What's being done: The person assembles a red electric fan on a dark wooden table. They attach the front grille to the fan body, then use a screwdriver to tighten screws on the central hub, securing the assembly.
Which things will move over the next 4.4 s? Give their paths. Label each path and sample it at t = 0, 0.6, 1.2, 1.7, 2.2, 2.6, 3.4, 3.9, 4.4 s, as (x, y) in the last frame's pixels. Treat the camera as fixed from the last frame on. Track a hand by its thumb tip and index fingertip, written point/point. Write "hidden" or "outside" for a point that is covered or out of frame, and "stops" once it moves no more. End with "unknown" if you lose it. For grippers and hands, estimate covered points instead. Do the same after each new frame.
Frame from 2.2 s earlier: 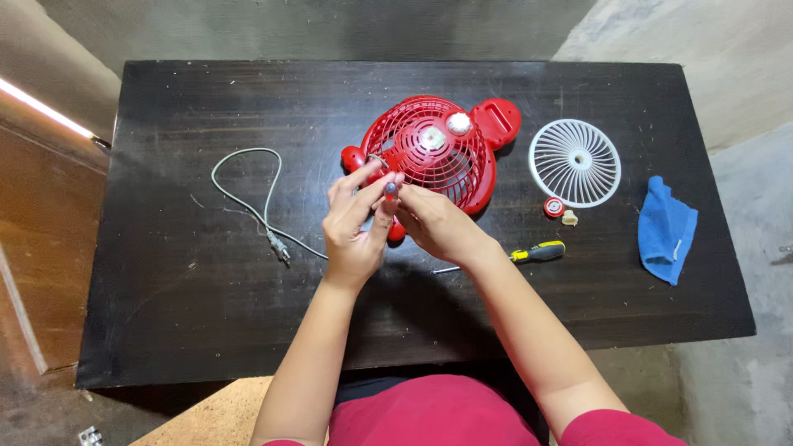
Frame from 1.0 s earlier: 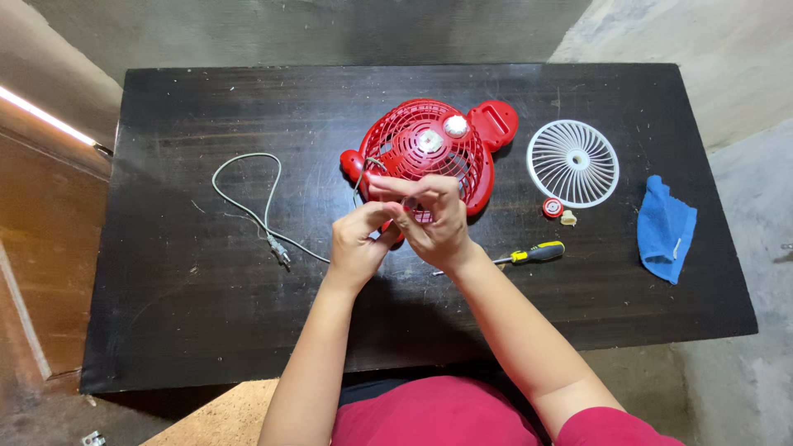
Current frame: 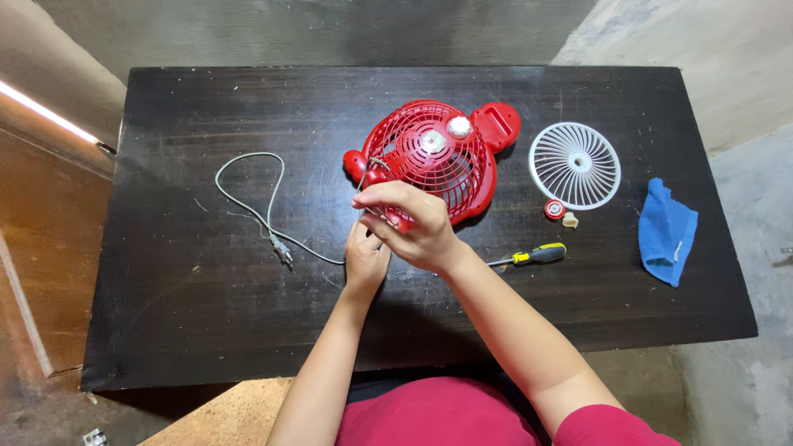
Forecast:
red-handled screwdriver: (372, 211) (388, 202) (388, 205) (395, 208) (398, 205) (401, 197) (409, 192) stops
left hand: (391, 232)/(393, 217) (393, 229)/(392, 221) (404, 235)/(389, 218) stops
right hand: (365, 218)/(364, 199) (385, 208)/(385, 185) (387, 205)/(387, 191) (377, 209)/(402, 188) (380, 209)/(403, 193) (404, 193)/(399, 177) (395, 193)/(415, 174) stops

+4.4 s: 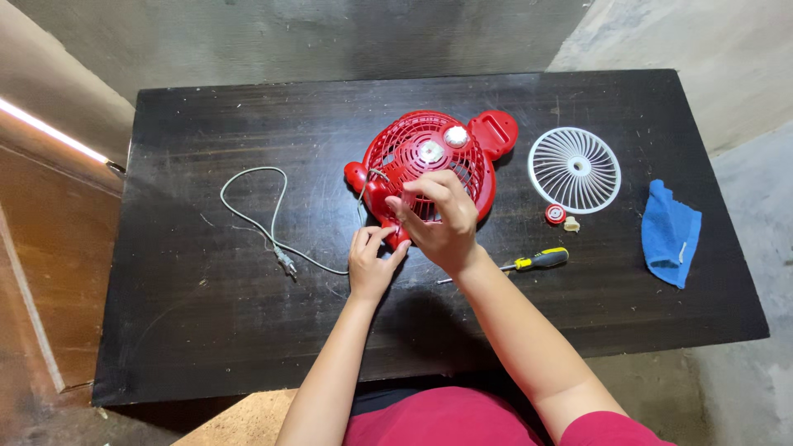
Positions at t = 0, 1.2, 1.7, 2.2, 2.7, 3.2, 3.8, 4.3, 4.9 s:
red electric fan: (429, 171) (426, 172) (427, 172) (425, 173) (424, 172) (435, 175) (435, 172) (442, 165) (444, 162)
red-handled screwdriver: (406, 201) (412, 199) (413, 202) (477, 199) (515, 224) (483, 228) (483, 230) (495, 227) (495, 227)
left hand: (407, 244)/(392, 231) (407, 244)/(392, 230) (412, 248)/(383, 221) (410, 250)/(380, 223) (407, 243)/(386, 221) (403, 228)/(378, 213) (390, 207)/(375, 195) (400, 204)/(383, 194) (406, 204)/(388, 197)
right hand: (389, 199)/(411, 182) (408, 200)/(423, 184) (409, 201)/(421, 189) (483, 203)/(505, 182) (532, 208)/(547, 192) (493, 207)/(512, 194) (494, 211)/(508, 202) (489, 210)/(463, 193) (493, 211)/(469, 195)

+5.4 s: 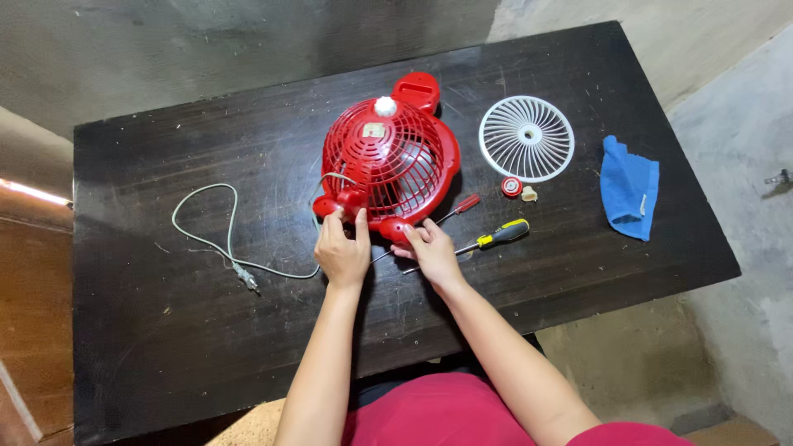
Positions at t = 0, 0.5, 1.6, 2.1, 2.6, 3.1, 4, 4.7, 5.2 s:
red-handled screwdriver: (454, 212) (445, 218) (430, 180) (409, 194) (397, 201) (381, 203) (384, 200) (392, 190) (394, 184)
left hand: (362, 211)/(344, 211) (361, 213)/(343, 212) (411, 246)/(347, 214) (411, 248)/(345, 215) (411, 250)/(346, 215) (410, 252)/(346, 214) (414, 246)/(342, 213) stops
right hand: (406, 225)/(403, 222) (450, 201)/(464, 195) (445, 195)/(476, 169) (422, 213)/(447, 199) (409, 221)/(428, 208) (393, 214)/(398, 198) (380, 206)/(390, 184) (398, 187)/(398, 172) (389, 187)/(399, 169)

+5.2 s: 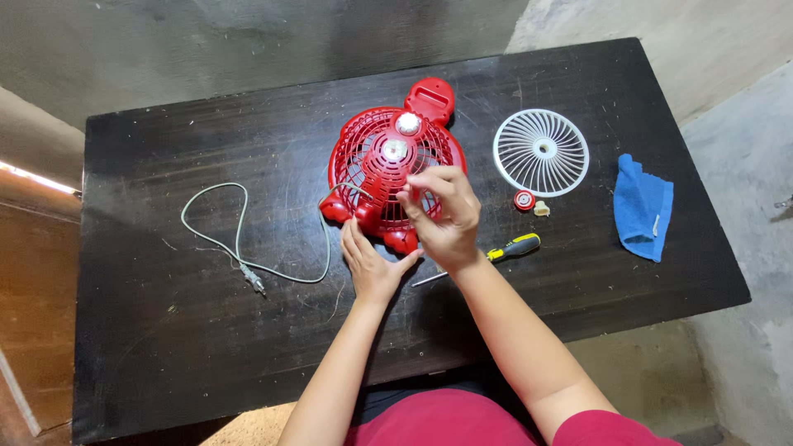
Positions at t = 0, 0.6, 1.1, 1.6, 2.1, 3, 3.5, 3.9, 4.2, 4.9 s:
red electric fan: (395, 171) (397, 171) (383, 146) (366, 131) (335, 128) (344, 143) (380, 151) stops
red-handled screwdriver: (410, 196) (408, 195) (428, 210) (420, 248) (439, 231) (436, 225) (420, 243) (421, 247) (432, 256) (435, 241)
left hand: (420, 252)/(352, 217) (421, 252)/(351, 214) (388, 236)/(336, 190) (362, 222)/(323, 190) (363, 216)/(312, 190) (377, 226)/(317, 195) (385, 244)/(339, 200) (385, 245)/(346, 207) stops
right hand: (401, 196)/(413, 179) (405, 195)/(410, 176) (428, 208)/(449, 193) (429, 254)/(440, 250) (458, 230)/(457, 223) (444, 236)/(451, 218) (427, 251)/(427, 242) (421, 250)/(435, 245) (420, 252)/(434, 235) (433, 250)/(470, 236)

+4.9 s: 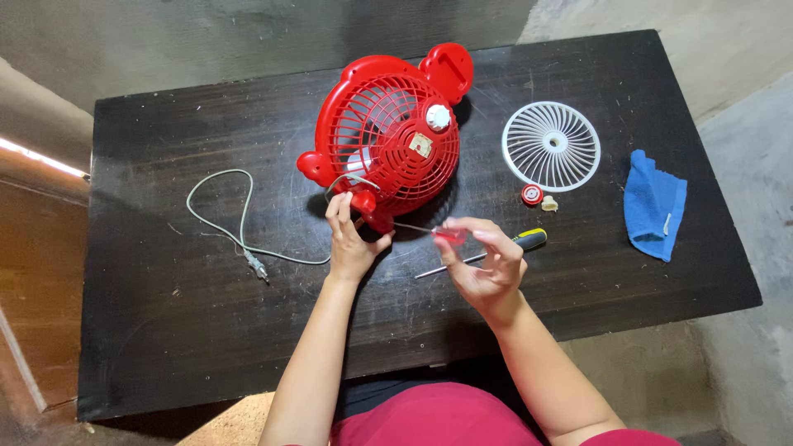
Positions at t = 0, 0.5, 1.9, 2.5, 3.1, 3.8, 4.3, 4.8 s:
red electric fan: (388, 138) (387, 141) (379, 158) stops
red-handled screwdriver: (440, 233) (437, 223) (393, 191) (384, 193) (391, 191) (389, 193) (385, 187) (394, 179)
left hand: (391, 234)/(349, 194) (392, 233)/(344, 191) (406, 239)/(339, 203) (380, 211)/(368, 191) (394, 200)/(380, 183) (396, 203)/(383, 182) (403, 209)/(376, 173) (403, 249)/(379, 212)
right hand: (438, 242)/(476, 229) (437, 225)/(452, 211) (381, 195)/(392, 175) (373, 201)/(383, 176) (381, 196)/(384, 170) (373, 200)/(393, 181) (387, 189)/(386, 173) (385, 183)/(399, 164)

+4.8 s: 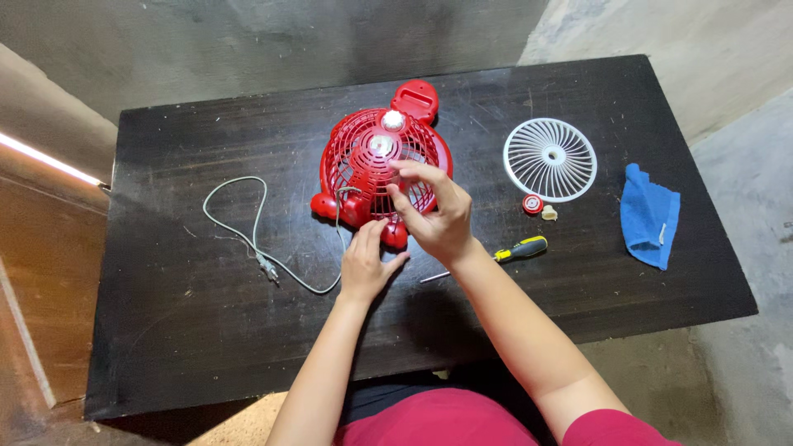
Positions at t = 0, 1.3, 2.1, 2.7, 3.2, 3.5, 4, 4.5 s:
red-handled screwdriver: (400, 183) (391, 186) (386, 190) (409, 189) (396, 189) (402, 186) (397, 182) (398, 189)
right hand: (392, 188)/(405, 169) (386, 191)/(390, 172) (385, 197)/(385, 177) (403, 191)/(407, 167) (399, 193)/(393, 172) (395, 191)/(401, 172) (397, 198)/(397, 175) (388, 197)/(392, 170)

